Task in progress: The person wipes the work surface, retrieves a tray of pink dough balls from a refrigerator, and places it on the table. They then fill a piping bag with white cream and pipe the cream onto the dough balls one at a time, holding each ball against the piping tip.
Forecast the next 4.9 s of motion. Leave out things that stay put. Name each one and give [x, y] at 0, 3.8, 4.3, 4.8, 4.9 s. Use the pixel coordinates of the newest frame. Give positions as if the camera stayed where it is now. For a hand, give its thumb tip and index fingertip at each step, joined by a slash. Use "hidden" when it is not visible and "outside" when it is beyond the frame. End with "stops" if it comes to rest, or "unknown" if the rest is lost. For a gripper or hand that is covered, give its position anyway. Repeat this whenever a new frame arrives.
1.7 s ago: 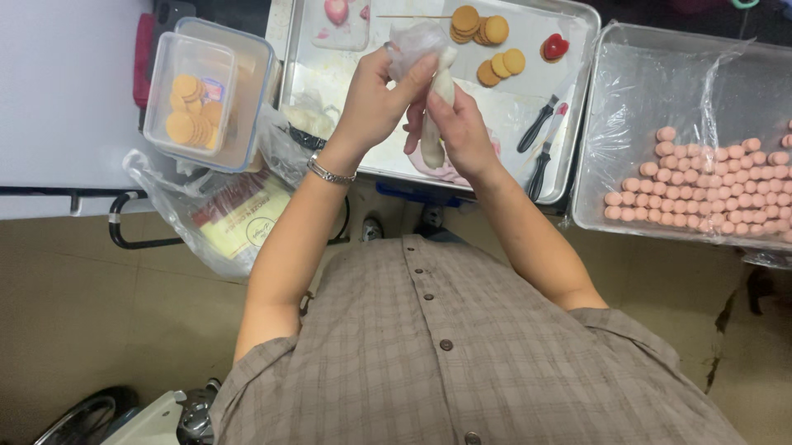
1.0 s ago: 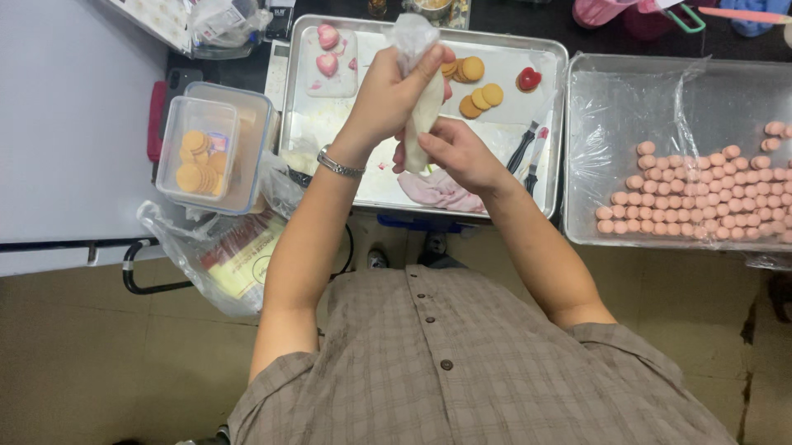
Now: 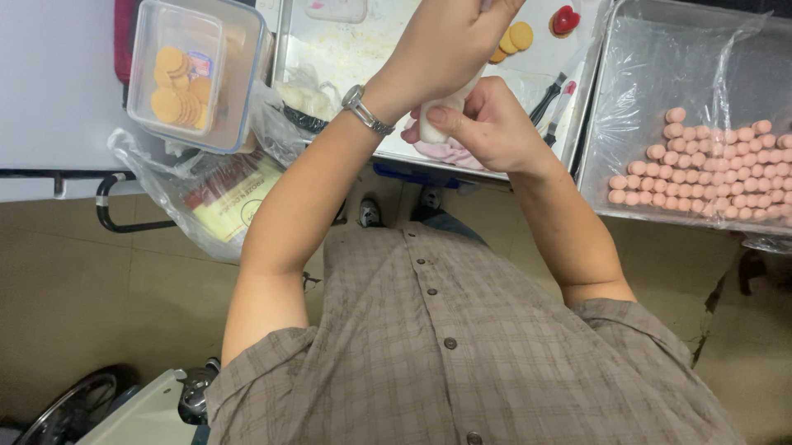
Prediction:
piping bag of white cream: [445, 101] hidden [392, 61] [458, 8] [480, 31]
pink stained cloth: [445, 148] [448, 138] [477, 129] [480, 103] [489, 114]
right hand: [433, 113]/[418, 115] [470, 140]/[472, 118] [503, 102]/[492, 110] [483, 89]/[490, 36] [495, 87]/[488, 42]

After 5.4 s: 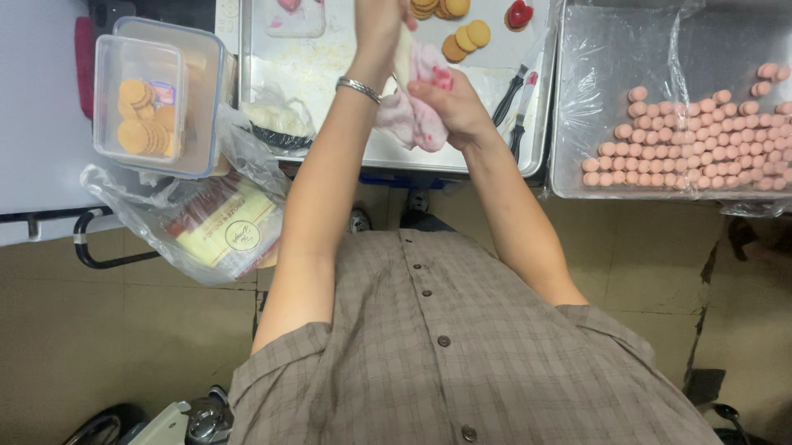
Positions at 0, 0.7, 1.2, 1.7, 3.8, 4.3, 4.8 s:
piping bag of white cream: [403, 56] [416, 16] [386, 45] [382, 79] hidden hidden [356, 61]
pink stained cloth: [420, 105] [414, 105] [412, 116] [426, 95] [413, 137] [415, 136] [409, 119]
left hand: outside outside/[438, 20] outside outside unknown
right hand: [414, 87]/[405, 78] [415, 60]/[403, 40] [408, 90]/[401, 95] [452, 63]/[417, 52] [418, 139]/[414, 128] [419, 143]/[413, 128] [407, 143]/[416, 124]

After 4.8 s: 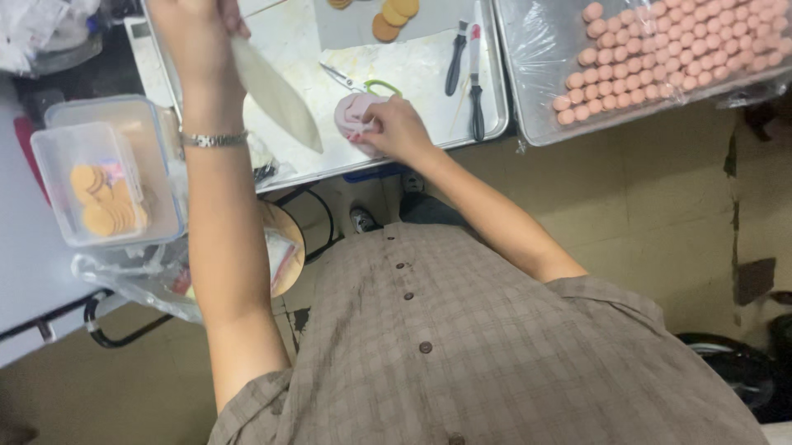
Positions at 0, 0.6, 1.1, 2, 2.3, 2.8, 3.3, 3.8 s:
piping bag of white cream: [269, 87] [429, 125] [694, 178] outside outside outside outside outside
pink stained cloth: [356, 119] [370, 115] [382, 113] stops
left hand: outside [430, 133]/[428, 97] [669, 214]/[678, 160] outside outside outside outside outside
right hand: [360, 144]/[363, 122] [392, 159]/[397, 120] [730, 169]/[691, 150] outside outside outside outside outside

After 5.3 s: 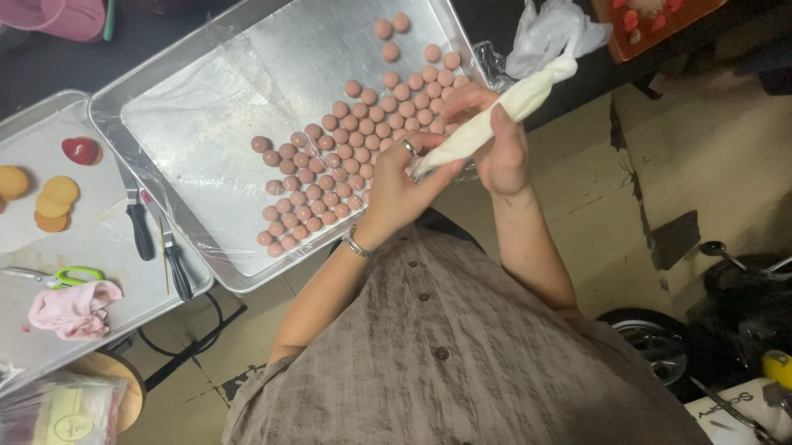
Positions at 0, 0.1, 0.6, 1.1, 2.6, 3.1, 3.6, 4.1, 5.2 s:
piping bag of white cream: [497, 116] [497, 124] [507, 135] [517, 139] [500, 168] [495, 174] [499, 188] [504, 187] [458, 181]
left hand: [458, 166]/[444, 141] [452, 164]/[439, 139] [466, 179]/[457, 143] [463, 180]/[454, 150] [452, 195]/[445, 166] [452, 198]/[445, 174] [453, 209]/[452, 181] [452, 218]/[448, 197] [424, 154]/[445, 125]
right hand: [505, 110]/[465, 116] [501, 116]/[460, 117] [499, 128]/[475, 140] [499, 138]/[477, 148] [472, 160]/[452, 164] [476, 172]/[457, 177] [488, 186]/[476, 197] [510, 182]/[483, 198] [454, 211]/[418, 233]

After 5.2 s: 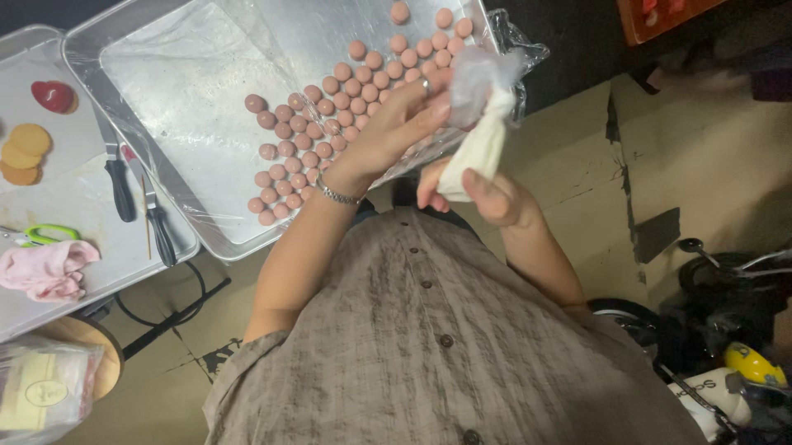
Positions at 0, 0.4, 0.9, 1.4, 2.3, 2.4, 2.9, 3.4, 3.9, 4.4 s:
piping bag of white cream: [480, 146] [458, 125] [454, 94] [456, 107] [522, 110] [542, 128] [580, 127] [590, 128] [565, 104] [551, 77]
left hand: [447, 112]/[470, 84] [494, 62]/[488, 52] outside/[475, 9] [506, 4]/[494, 29] [606, 29]/[616, 29] [632, 57]/[642, 58] [642, 58]/[619, 82] [659, 54]/[622, 82] [596, 35]/[588, 54] outside/[573, 20]
right hand: [475, 176]/[430, 202] [468, 125]/[433, 127] [460, 94]/[441, 118] [459, 113]/[435, 107] [557, 114]/[497, 106] [568, 139]/[518, 134] [594, 129]/[557, 161] [613, 125]/[581, 147] [611, 90]/[573, 86] [604, 39]/[567, 49]

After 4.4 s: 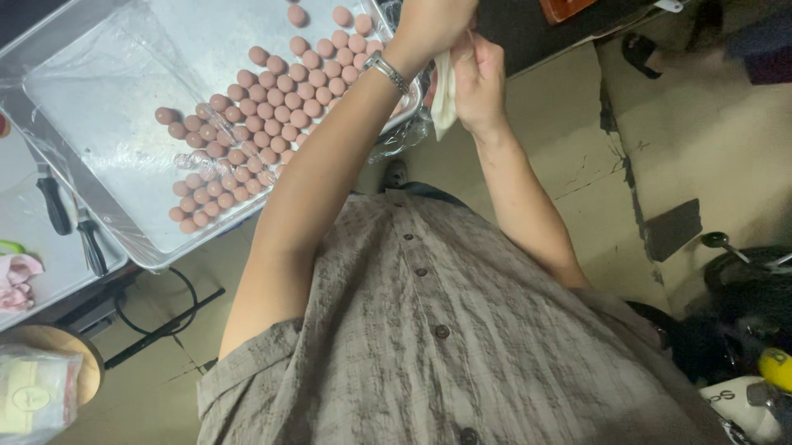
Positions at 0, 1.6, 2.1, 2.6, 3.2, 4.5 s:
piping bag of white cream: [443, 77] [416, 34] [539, 31] [538, 73] [495, 86] [450, 52]
left hand: outside/[470, 17] outside outside outside outside outside
right hand: [460, 34]/[437, 47] outside [589, 47]/[603, 13] [548, 45]/[526, 57] [505, 61]/[481, 76] [476, 40]/[442, 71]

